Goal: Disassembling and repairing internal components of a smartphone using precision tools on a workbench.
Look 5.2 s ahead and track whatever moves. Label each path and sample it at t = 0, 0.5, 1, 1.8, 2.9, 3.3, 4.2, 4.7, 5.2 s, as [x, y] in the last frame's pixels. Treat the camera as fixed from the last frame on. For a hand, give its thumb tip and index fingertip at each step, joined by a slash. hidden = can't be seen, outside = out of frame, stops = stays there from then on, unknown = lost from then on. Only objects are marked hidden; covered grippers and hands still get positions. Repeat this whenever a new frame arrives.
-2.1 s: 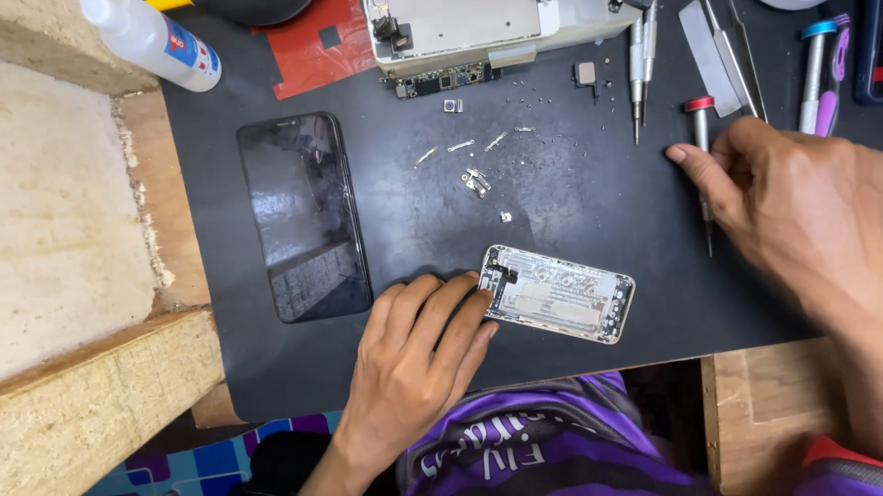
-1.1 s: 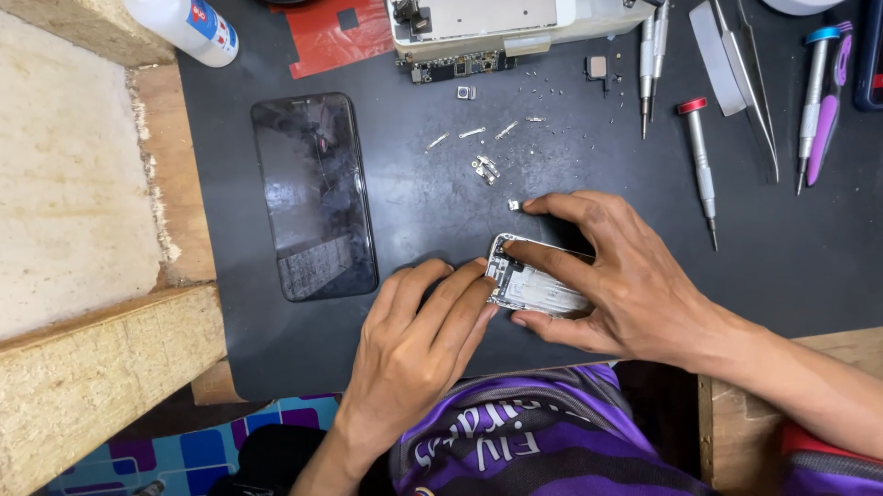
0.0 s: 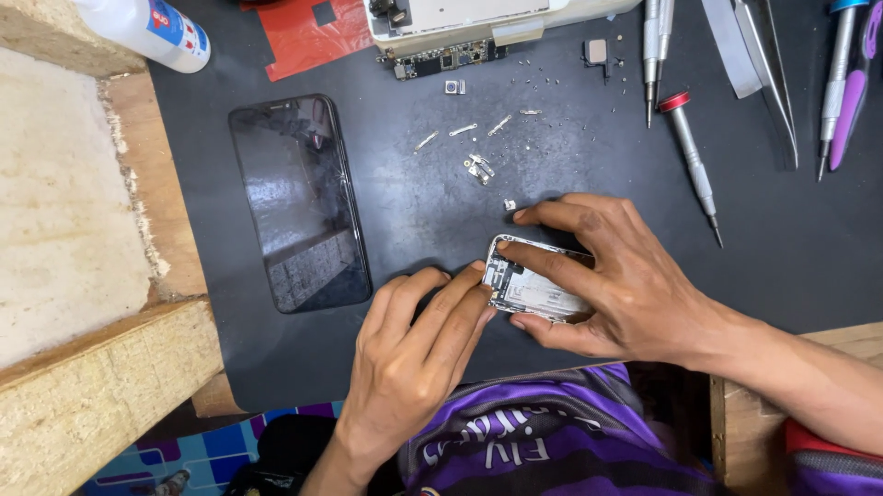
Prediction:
open silver phone housing: [552, 282] [553, 283] [558, 289] [557, 308] [533, 326] [537, 318] [538, 314] [538, 309] [538, 304]
left hand: [491, 302]/[485, 285] [490, 303]/[484, 290] [493, 313]/[484, 288] [478, 295]/[485, 279] [540, 326]/[520, 273] [544, 321]/[520, 264] [570, 326]/[527, 254] [578, 337]/[532, 255] [579, 332]/[533, 250]
right hand: [512, 322]/[504, 251] [514, 325]/[502, 253] [519, 330]/[513, 252] [578, 272]/[565, 248] [568, 253]/[556, 233] [563, 273]/[552, 250] [572, 260]/[555, 246] [564, 245]/[558, 230] [563, 253]/[560, 241]

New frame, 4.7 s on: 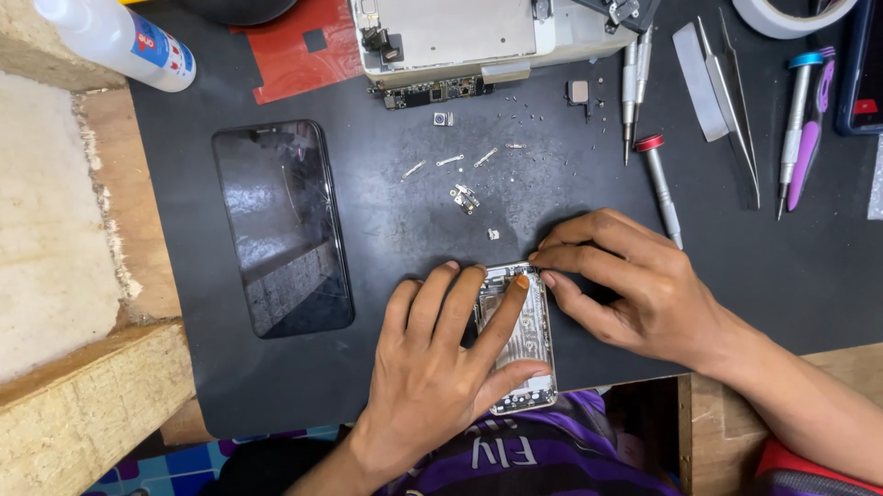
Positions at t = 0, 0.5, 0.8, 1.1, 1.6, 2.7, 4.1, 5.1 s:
open silver phone housing: [517, 338] [518, 332] [517, 329] [518, 330] [516, 330] [517, 334] [527, 346] [537, 346]
left hand: [556, 365]/[513, 283] [557, 360]/[514, 279] [558, 358]/[514, 278] [556, 359]/[514, 279] [555, 356]/[512, 280] [556, 359]/[510, 283] [486, 369]/[495, 290] [494, 312]/[487, 283]
right hand: [544, 276]/[539, 260] [543, 283]/[540, 270] [538, 288]/[537, 268] [544, 285]/[536, 269] [544, 284]/[536, 270] [526, 277]/[534, 261] [554, 429]/[559, 397] [567, 435]/[570, 397]

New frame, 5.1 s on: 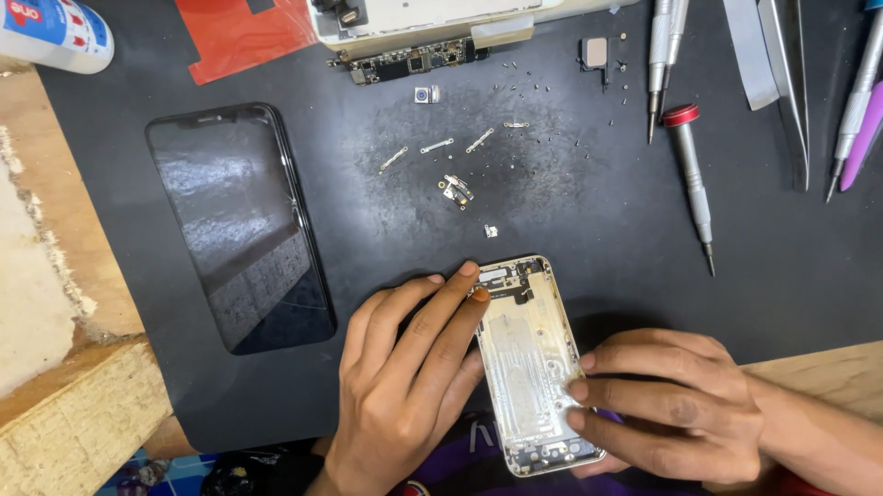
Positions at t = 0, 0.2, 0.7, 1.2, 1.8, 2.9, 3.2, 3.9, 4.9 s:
open silver phone housing: [538, 365] [537, 364] [538, 367] [537, 366] [553, 368] [557, 367] [550, 363] [558, 369] [559, 351]
silver screwdriver with red cap: [695, 186] [695, 186] [695, 186] [695, 186] [695, 186] [695, 186] [695, 186] [697, 189] [688, 320]
left hand: [489, 328]/[480, 295] [484, 329]/[481, 294] [488, 323]/[480, 292] [485, 326]/[479, 293] [499, 339]/[481, 295] [509, 349]/[486, 301] [506, 351]/[486, 307] [506, 359]/[497, 324] [511, 343]/[505, 317]
right hand: [571, 461]/[576, 421] [571, 459]/[572, 421] [576, 464]/[581, 425] [580, 465]/[577, 423] [607, 469]/[600, 412] [631, 464]/[610, 409] [611, 448]/[593, 400] [688, 205]/[715, 199] [665, 325]/[692, 321]

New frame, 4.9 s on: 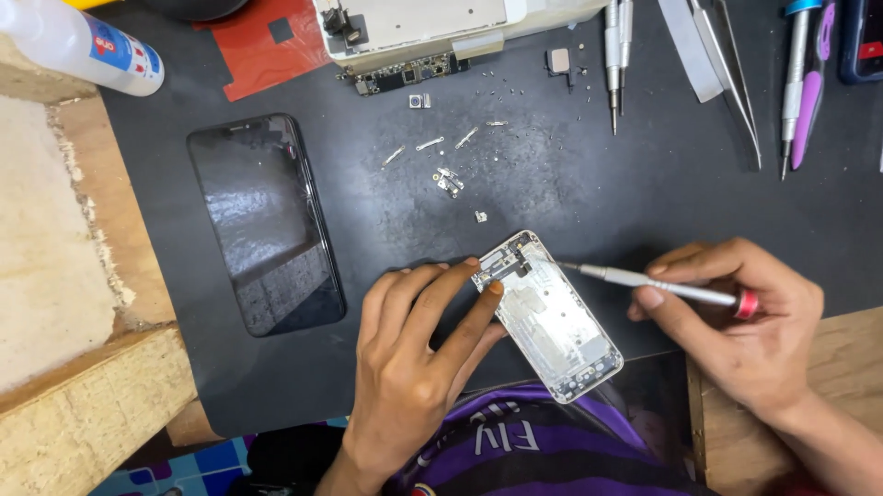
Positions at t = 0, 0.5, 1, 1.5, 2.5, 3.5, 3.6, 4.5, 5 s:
open silver phone housing: [546, 316] [546, 302] [556, 300] [555, 299] [557, 301] [559, 302] [559, 301] [566, 306] [564, 309]
silver screwdriver with red cap: [662, 285] [604, 289] [578, 289] [572, 287] [569, 287] [587, 293] [588, 293] [627, 233] [662, 184]
left hand: [505, 315]/[496, 285] [509, 315]/[498, 290] [521, 315]/[486, 266] stops
right hand: [643, 293]/[666, 286] [600, 299]/[592, 277] [575, 309]/[580, 303] [571, 307]/[577, 302] [566, 308]/[574, 294] [564, 307]/[575, 280] [568, 305]/[576, 283] [628, 249]/[620, 224] [632, 254]/[578, 197]

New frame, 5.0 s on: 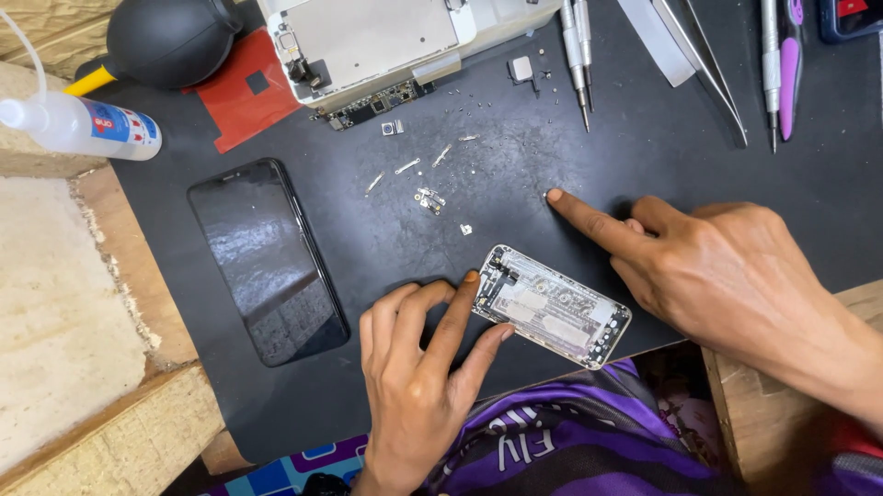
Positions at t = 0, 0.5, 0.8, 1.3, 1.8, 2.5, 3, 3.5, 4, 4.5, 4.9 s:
silver screwdriver with red cap: [634, 172] [664, 123] [608, 135] stops
left hand: [508, 325]/[475, 279] [508, 324]/[476, 277] [506, 321]/[473, 275] [501, 319]/[471, 277] [501, 321]/[468, 279] [499, 320]/[469, 277] [498, 321]/[469, 280] [497, 321]/[467, 278] [498, 307]/[490, 304] [475, 275]/[479, 301] [492, 270]/[492, 289]
right hand: [622, 243]/[558, 194] [661, 128]/[665, 97] [544, 251]/[538, 232] [505, 238]/[493, 245] [496, 239]/[492, 250] [493, 258]/[487, 249] [492, 248]/[488, 249] [504, 254]/[501, 234] [512, 302]/[510, 284] [524, 277]/[527, 260] [511, 280]/[513, 264]

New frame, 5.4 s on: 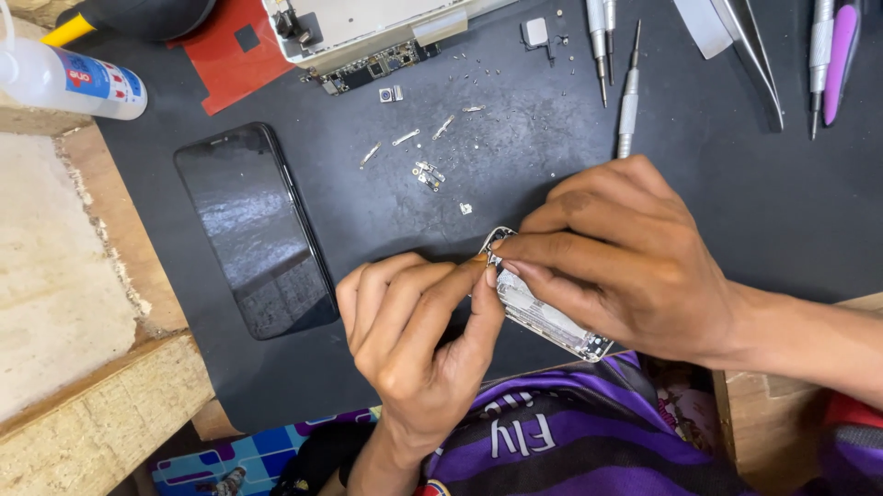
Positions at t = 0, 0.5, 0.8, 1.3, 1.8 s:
left hand: [487, 262]/[485, 272] [480, 268]/[482, 272] [486, 260]/[483, 272] [481, 262]/[483, 274] [484, 242]/[478, 264]
right hand: [505, 263]/[502, 247] [504, 265]/[499, 253] [498, 247]/[499, 243] [502, 252]/[503, 244] [523, 242]/[529, 225]

